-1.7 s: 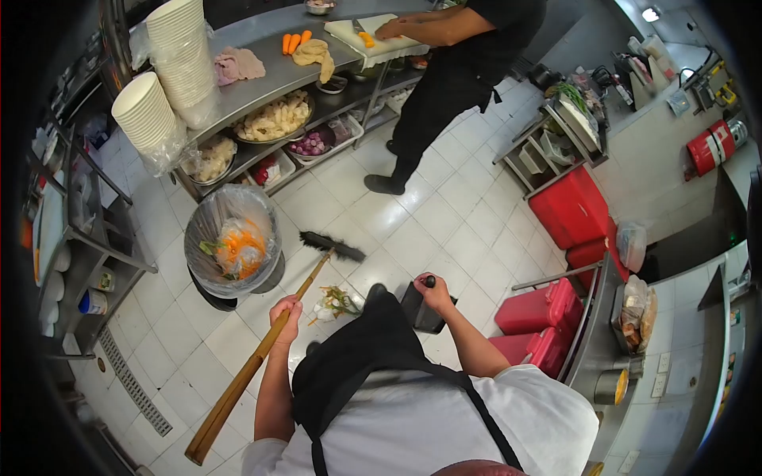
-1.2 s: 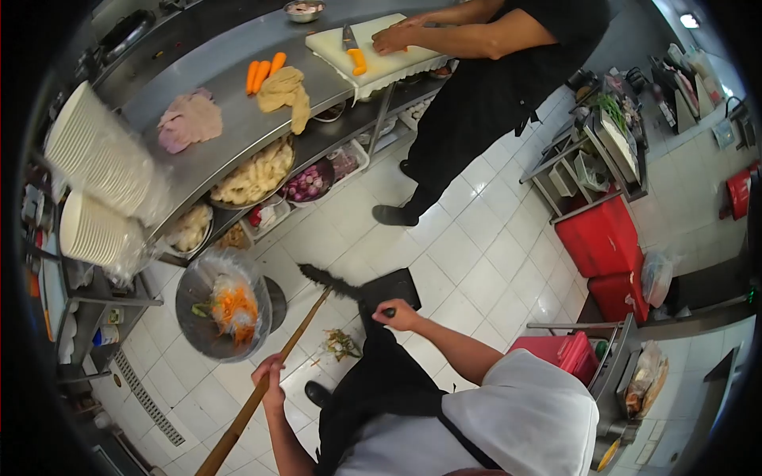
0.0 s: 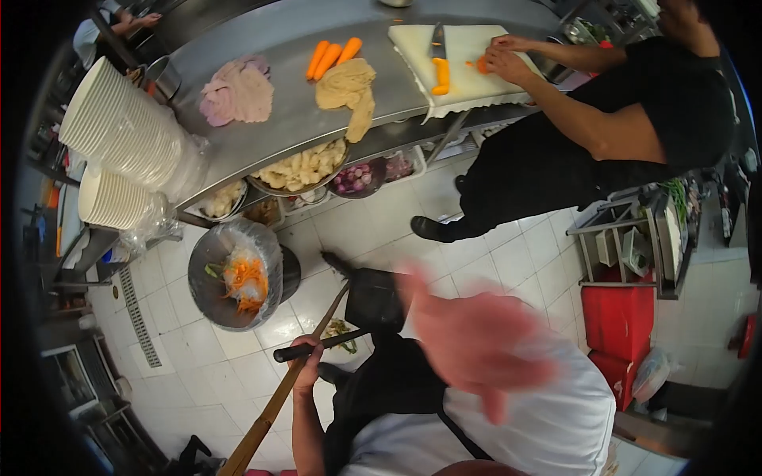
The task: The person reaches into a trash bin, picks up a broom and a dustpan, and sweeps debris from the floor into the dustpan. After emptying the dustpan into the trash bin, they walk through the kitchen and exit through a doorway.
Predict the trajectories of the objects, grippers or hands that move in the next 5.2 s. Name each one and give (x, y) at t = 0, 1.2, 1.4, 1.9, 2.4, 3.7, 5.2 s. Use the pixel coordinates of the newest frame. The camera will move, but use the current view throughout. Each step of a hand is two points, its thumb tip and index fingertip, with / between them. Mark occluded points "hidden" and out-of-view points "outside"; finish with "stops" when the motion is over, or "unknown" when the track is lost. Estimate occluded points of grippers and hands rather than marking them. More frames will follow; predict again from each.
wooden-handled broom with black bristles: (321, 325) (323, 323) (323, 323) (322, 325) (321, 326) (318, 333) (291, 379)
black long-handled dustpan: (375, 300) (384, 299) (384, 298) (383, 300) (383, 301) (379, 307) (344, 366)
left hand: (321, 347)/(314, 343) (317, 350)/(307, 347) (316, 351)/(307, 348) (316, 352)/(307, 350) (317, 353)/(307, 351) (316, 358)/(308, 355) (293, 395)/(290, 390)
right hand: (469, 397)/(393, 284) (573, 414)/(587, 358) (572, 415)/(588, 367) unknown

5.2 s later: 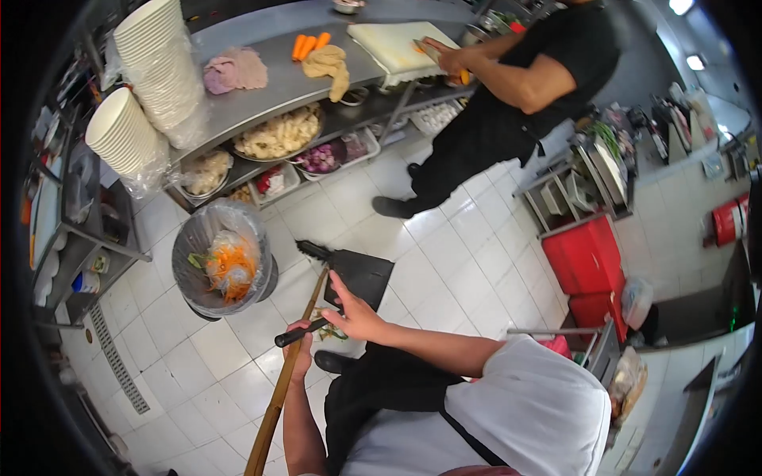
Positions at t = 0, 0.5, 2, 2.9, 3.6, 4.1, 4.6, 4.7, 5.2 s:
wooden-handled broom with black bristles: (307, 313) (315, 333) (360, 374) (420, 354) (364, 353) (345, 421) (335, 442) (348, 428) (328, 428)
black long-handled dustpan: (360, 280) (351, 322) (381, 326) (298, 408) (250, 390) (255, 389) (277, 388) (280, 386) (269, 397)
left hand: (312, 333)/(308, 327) (328, 354)/(323, 350) (369, 346)/(362, 338) (283, 422)/(283, 422) (254, 401)/(256, 400) (277, 405)/(278, 403) (276, 406)/(277, 405) (267, 413)/(267, 412) (265, 416)/(264, 414)
right hand: (325, 314)/(336, 275) (323, 357)/(323, 329) (384, 374)/(380, 380) (453, 361)/(443, 378) (374, 367)/(378, 359) (349, 448)/(359, 432) outside/(361, 466) (370, 474)/(374, 456) (348, 466)/(349, 447)

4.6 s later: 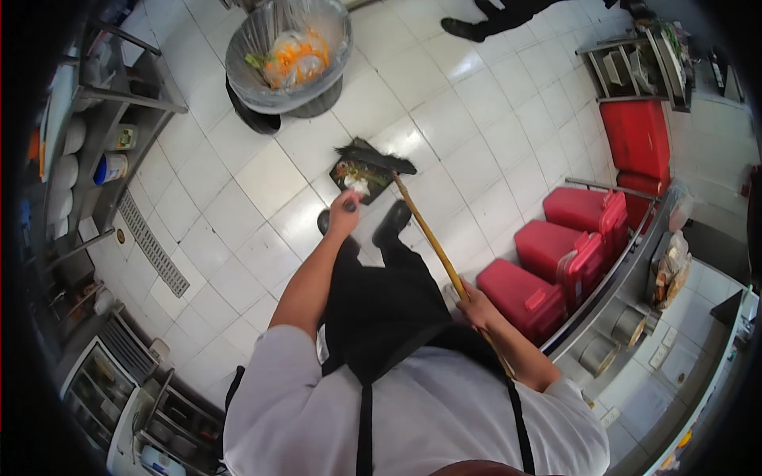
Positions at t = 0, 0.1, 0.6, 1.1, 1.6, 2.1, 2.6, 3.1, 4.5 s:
wooden-handled broom with black bristles: (433, 243) (447, 224) (417, 232) (420, 257) (385, 279) (403, 226) (373, 284) (421, 272) (409, 282)
black long-handled dustpan: (361, 176) (365, 172) (347, 193) (328, 209) (327, 218) (321, 221) (318, 223) (324, 234) (317, 243)
left hand: (356, 203)/(358, 200) (345, 213)/(346, 210) (340, 222)/(338, 220) (322, 240)/(323, 240) (336, 246)/(338, 243) (316, 250)/(317, 250) (319, 250)/(319, 248) (335, 263)/(338, 259) (317, 269)/(320, 266)
right hand: (460, 303)/(461, 278) (471, 290)/(474, 264) (438, 284)/(439, 258) (434, 320)/(441, 296) (410, 342)/(414, 319) (418, 276)/(423, 251) (411, 345)/(412, 320) (428, 336)/(437, 311) (418, 348)/(427, 326)

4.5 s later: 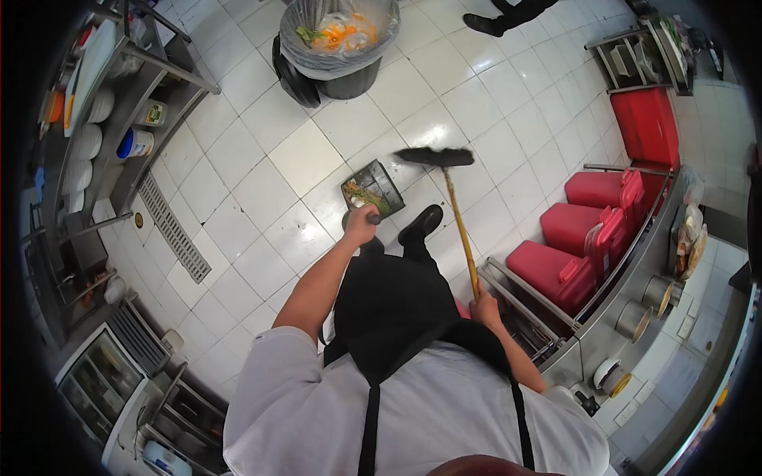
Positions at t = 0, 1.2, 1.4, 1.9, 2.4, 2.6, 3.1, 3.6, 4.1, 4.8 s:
wooden-handled broom with black bristles: (462, 232) (502, 201) (510, 191) (499, 188) (487, 200) (488, 215) (493, 214) (515, 191) (560, 145) (592, 119)
black long-handled dustpan: (373, 192) (494, 56) outside outside outside (322, 18) outside (542, 68) (538, 47) (609, 38)
left hand: (371, 219)/(375, 215) (140, 161)/(127, 169) (162, 192)/(156, 194) (313, 167)/(323, 157) (282, 196)/(295, 181) (305, 199)/(310, 192) (298, 225)/(307, 216) (436, 56)/(439, 62) (505, 28)/(500, 32) (604, 32)/(603, 34)
right hand: (474, 301)/(481, 277) (507, 253)/(510, 251) (522, 240)/(525, 237) (509, 226)/(509, 228) (495, 256)/(497, 259) (503, 267)/(504, 269) (497, 264)/(495, 268) (506, 250)/(508, 255) (558, 192)/(555, 196) (588, 150)/(585, 154)

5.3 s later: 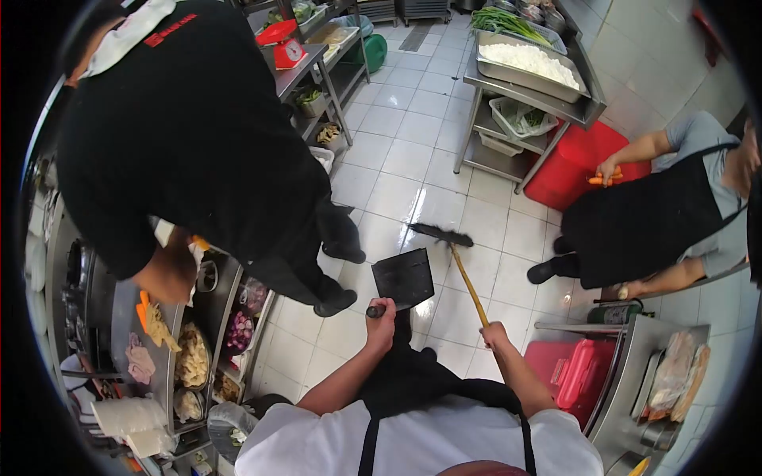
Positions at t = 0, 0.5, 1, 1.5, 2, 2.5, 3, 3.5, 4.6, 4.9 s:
wooden-handled broom with black bristles: (469, 286) (443, 196) (439, 120) (426, 83) (423, 49) (420, 21) (420, 13) (412, 16) (394, 9) (407, 9)
black long-handled dustpan: (404, 278) (393, 179) (384, 102) (380, 68) (385, 36) (387, 10) (383, 6) (386, 7) (401, 10) (400, 5)
left hand: (393, 300)/(389, 305) (413, 191)/(407, 198) (405, 110)/(402, 116) (389, 72)/(386, 74) (391, 36)/(388, 37) (388, 12)/(387, 14) (390, 7)/(388, 9) (391, 5)/(392, 7) (402, 5)/(402, 9) (405, 3)/(406, 5)
right hand: (480, 334)/(483, 337) (468, 238)/(470, 243) (460, 142)/(465, 146) (438, 95)/(441, 97) (429, 54)/(431, 59) (426, 25)/(428, 29) (429, 17)/(431, 17) (418, 20)/(419, 20) (416, 13)/(415, 15) (428, 8)/(425, 10)

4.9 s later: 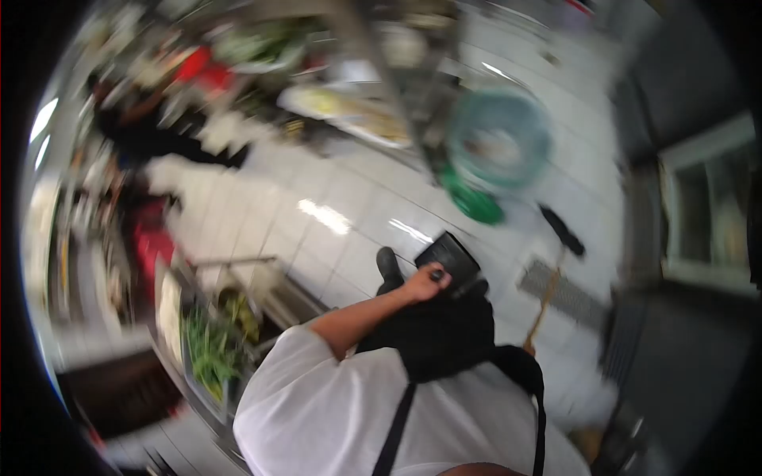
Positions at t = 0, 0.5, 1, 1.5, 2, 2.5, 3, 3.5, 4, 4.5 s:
wooden-handled broom with black bristles: (548, 295) (575, 324) (608, 268) (628, 199) (633, 109) (620, 65) outside outside outside outside
black long-handled dustpan: (448, 263) (567, 278) (614, 217) (623, 133) (621, 66) (584, 18) (582, 0) outside outside outside
left hand: (449, 278)/(442, 279) (551, 301)/(544, 300) (605, 245)/(600, 244) (626, 155)/(620, 155) (624, 81)/(621, 84) (584, 23)/(582, 26) (578, 2)/(577, 1) outside outside (639, 3)/(640, 1)
right hand: (517, 347)/(522, 339) (543, 378)/(545, 376) (585, 328)/(588, 326) (629, 263)/(631, 261) (651, 153)/(651, 155) (659, 118)/(655, 123) (668, 5)/(663, 4) outside outside outside

